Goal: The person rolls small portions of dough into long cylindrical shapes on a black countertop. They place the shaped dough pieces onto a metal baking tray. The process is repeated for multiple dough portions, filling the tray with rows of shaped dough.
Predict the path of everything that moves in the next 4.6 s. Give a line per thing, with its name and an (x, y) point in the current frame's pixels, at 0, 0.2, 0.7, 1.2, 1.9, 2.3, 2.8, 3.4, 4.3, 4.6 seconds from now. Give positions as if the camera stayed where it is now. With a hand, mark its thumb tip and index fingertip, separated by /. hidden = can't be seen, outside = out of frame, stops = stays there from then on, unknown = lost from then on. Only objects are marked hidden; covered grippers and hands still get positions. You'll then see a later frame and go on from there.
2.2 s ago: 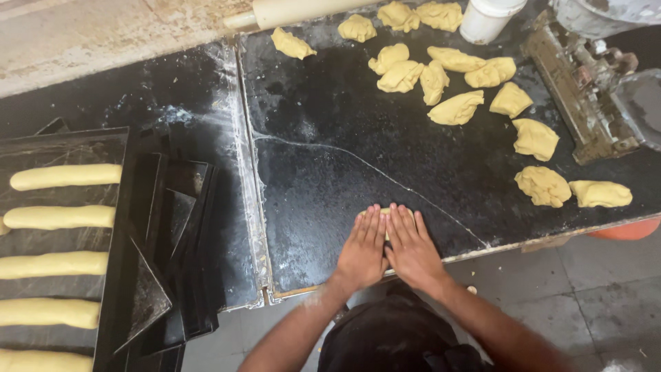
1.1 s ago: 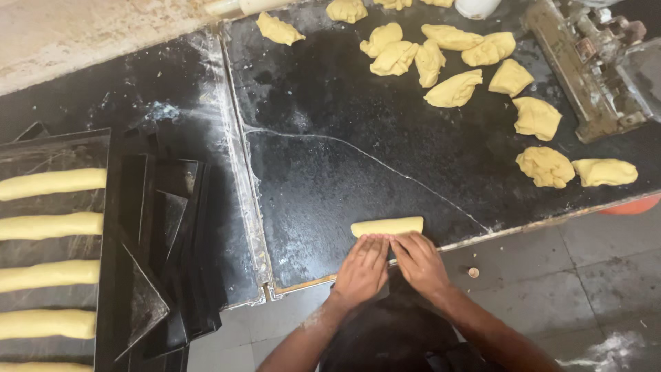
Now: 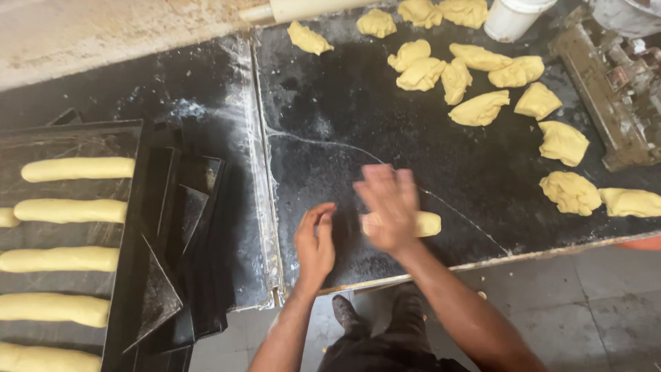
yellow dough log: (401, 224) (393, 219) (406, 219) (411, 210) (413, 177) (420, 209) (423, 213) (400, 209) (397, 205) (396, 181)
left hand: (324, 215)/(331, 205) (369, 190)/(372, 182) (411, 223)/(398, 191) (417, 216)/(402, 182) (417, 147)/(404, 122) (406, 218)/(394, 185) (391, 222)/(386, 194) (403, 206)/(391, 180) (403, 207)/(393, 181) (399, 157)/(381, 129)
right hand: (369, 216)/(364, 184) (398, 201)/(400, 173) (406, 225)/(412, 199) (410, 218)/(412, 190) (416, 149)/(422, 123) (434, 227)/(444, 197) (442, 231)/(457, 204) (395, 210)/(394, 181) (399, 211)/(398, 181) (396, 161)/(398, 131)

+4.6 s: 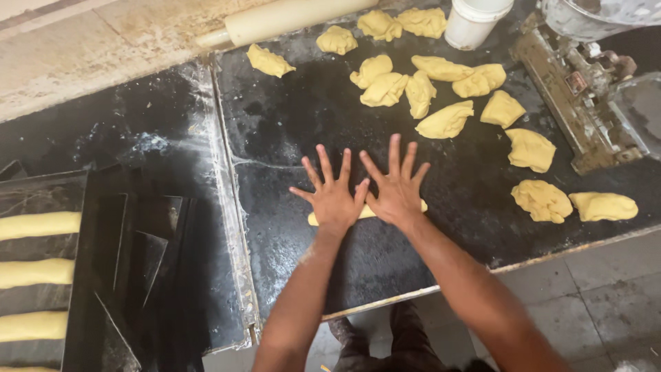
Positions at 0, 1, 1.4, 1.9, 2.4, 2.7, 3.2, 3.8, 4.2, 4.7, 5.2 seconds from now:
yellow dough log: (367, 212) (376, 245) (319, 267) outside outside outside outside outside stops
dark metal baking tray with dough logs: (36, 277) (36, 277) (36, 277) (36, 277) (36, 277) (36, 277) (36, 277) (36, 277) (36, 277) outside outside
left hand: (367, 187)/(348, 159) (340, 267)/(338, 240) (280, 297)/(272, 264) outside outside outside outside outside outside outside outside
right hand: (365, 191)/(366, 160) (405, 259)/(407, 233) (352, 260)/(343, 229) (16, 314)/outside outside outside outside outside outside outside/(81, 371) outside

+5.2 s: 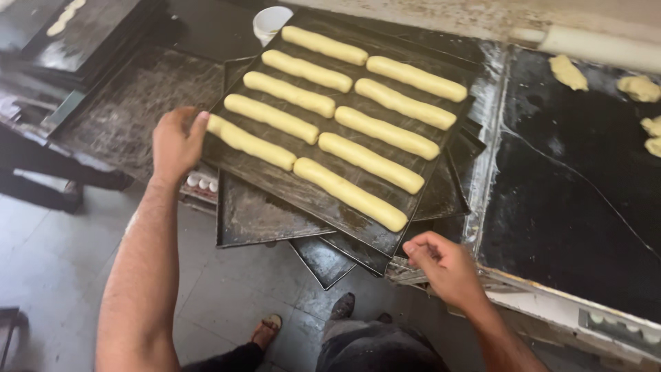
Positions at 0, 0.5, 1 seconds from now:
left hand: (204, 116)/(192, 111) (216, 102)/(205, 118) (222, 93)/(214, 116)
right hand: (408, 247)/(407, 249) (389, 238)/(398, 259) (384, 235)/(385, 228)

